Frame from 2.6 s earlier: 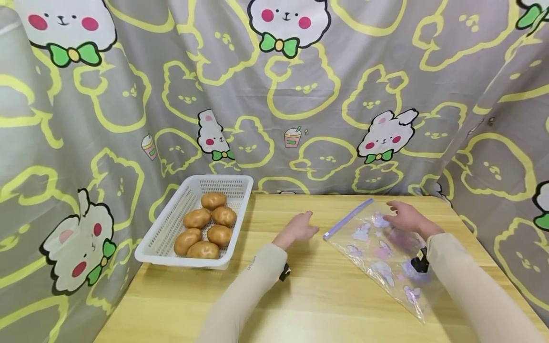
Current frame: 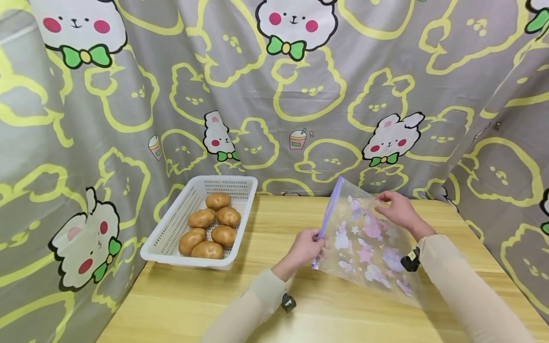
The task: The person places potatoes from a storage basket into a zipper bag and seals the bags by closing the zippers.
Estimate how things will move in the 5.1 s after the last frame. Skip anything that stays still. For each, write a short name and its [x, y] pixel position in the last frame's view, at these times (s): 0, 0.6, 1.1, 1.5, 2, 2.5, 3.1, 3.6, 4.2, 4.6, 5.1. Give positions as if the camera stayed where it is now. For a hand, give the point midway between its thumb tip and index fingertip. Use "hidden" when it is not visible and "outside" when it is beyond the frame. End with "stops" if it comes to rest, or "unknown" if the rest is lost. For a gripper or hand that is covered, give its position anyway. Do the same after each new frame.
clear patterned zipper bag with purple seal: [367, 242] [358, 240] [354, 240] [353, 241] [350, 237] [348, 236] [343, 235] [340, 233] [337, 230] stops
left hand: [329, 242] [328, 241] [330, 242] [332, 239] [331, 233] [329, 236] [321, 234] [310, 230] [300, 223] [295, 223] [292, 227]
right hand: [378, 204] [344, 204] [328, 210] [330, 210] [328, 211] [326, 213] [329, 214] [335, 213] [341, 212] [347, 206] [352, 207]

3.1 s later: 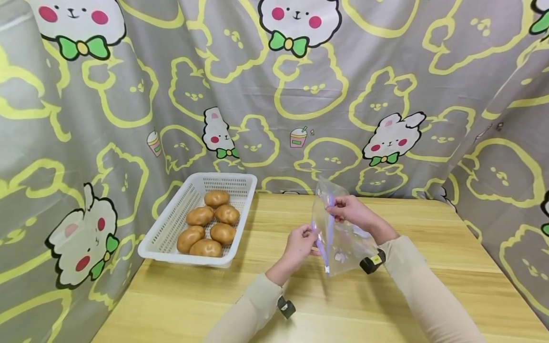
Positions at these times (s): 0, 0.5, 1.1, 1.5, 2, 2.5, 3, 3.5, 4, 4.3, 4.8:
clear patterned zipper bag with purple seal: [343, 234] [341, 233] [338, 229] [335, 224] [336, 227] [333, 225] [338, 232] [343, 234] [345, 235] stops
left hand: [321, 233] [311, 229] [300, 222] [295, 222] [292, 225] [295, 224] [291, 217] [244, 200] [227, 208] [224, 215] [226, 227]
right hand: [330, 213] [336, 212] [342, 211] [348, 205] [353, 206] [349, 207] [342, 209] [345, 211] stops

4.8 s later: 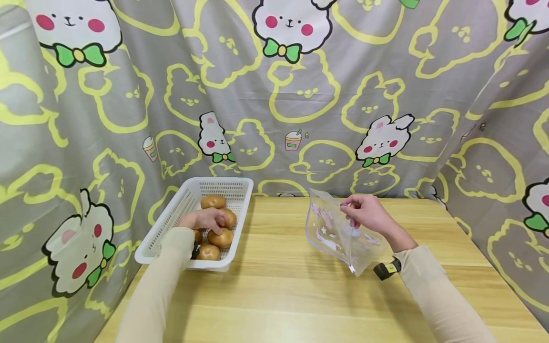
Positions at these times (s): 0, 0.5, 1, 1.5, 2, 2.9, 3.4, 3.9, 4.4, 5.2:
brown potato: [220, 238] [221, 236] [223, 234] [219, 218] [223, 195] [303, 209] [310, 215] [315, 224] [319, 229] [329, 227]
left hand: [224, 230] [222, 236] [223, 234] [218, 220] [225, 195] [305, 208] [316, 213] [321, 220] [324, 227] [313, 218]
right hand: [342, 210] [342, 210] [342, 210] [343, 209] [342, 207] [339, 206] [335, 205] [335, 198] [333, 197] [338, 194]

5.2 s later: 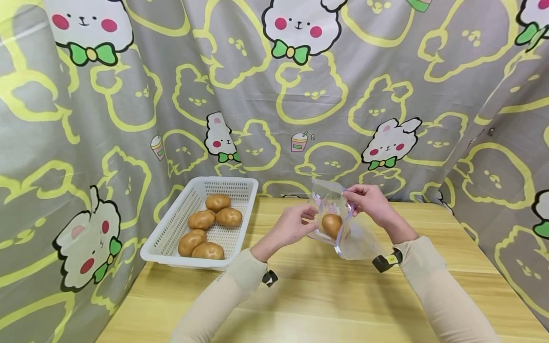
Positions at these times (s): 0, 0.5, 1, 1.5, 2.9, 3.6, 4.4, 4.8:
brown potato: [229, 217] [229, 217] [229, 217] [229, 217] [233, 219] [229, 211] [241, 188] [278, 201]
left hand: [319, 220] [267, 196] [235, 203] [234, 213] [232, 219] [229, 211] [243, 187] [281, 197]

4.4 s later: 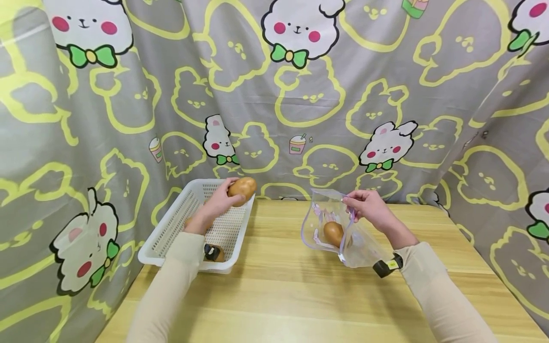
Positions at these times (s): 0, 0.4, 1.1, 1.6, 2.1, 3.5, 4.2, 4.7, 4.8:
brown potato: [242, 190] [279, 202] [315, 219] [321, 229] [346, 240] stops
left hand: [242, 188] [280, 199] [317, 218] [323, 227] [323, 223] [227, 236] [216, 245] [214, 250] [214, 251]

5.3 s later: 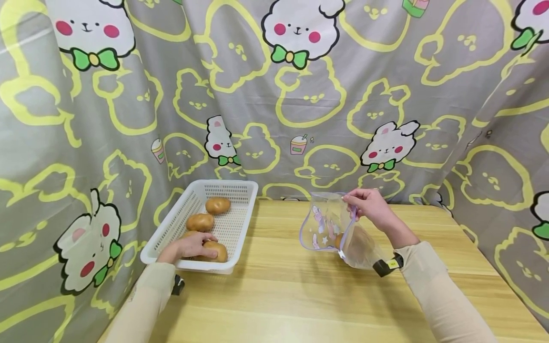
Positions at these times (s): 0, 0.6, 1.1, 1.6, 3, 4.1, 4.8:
brown potato: [213, 252] [211, 231] [220, 216] [259, 218] [320, 228] [332, 239] [332, 239]
left hand: [216, 250] [214, 228] [223, 211] [261, 213] [329, 224] [295, 217] [223, 224]

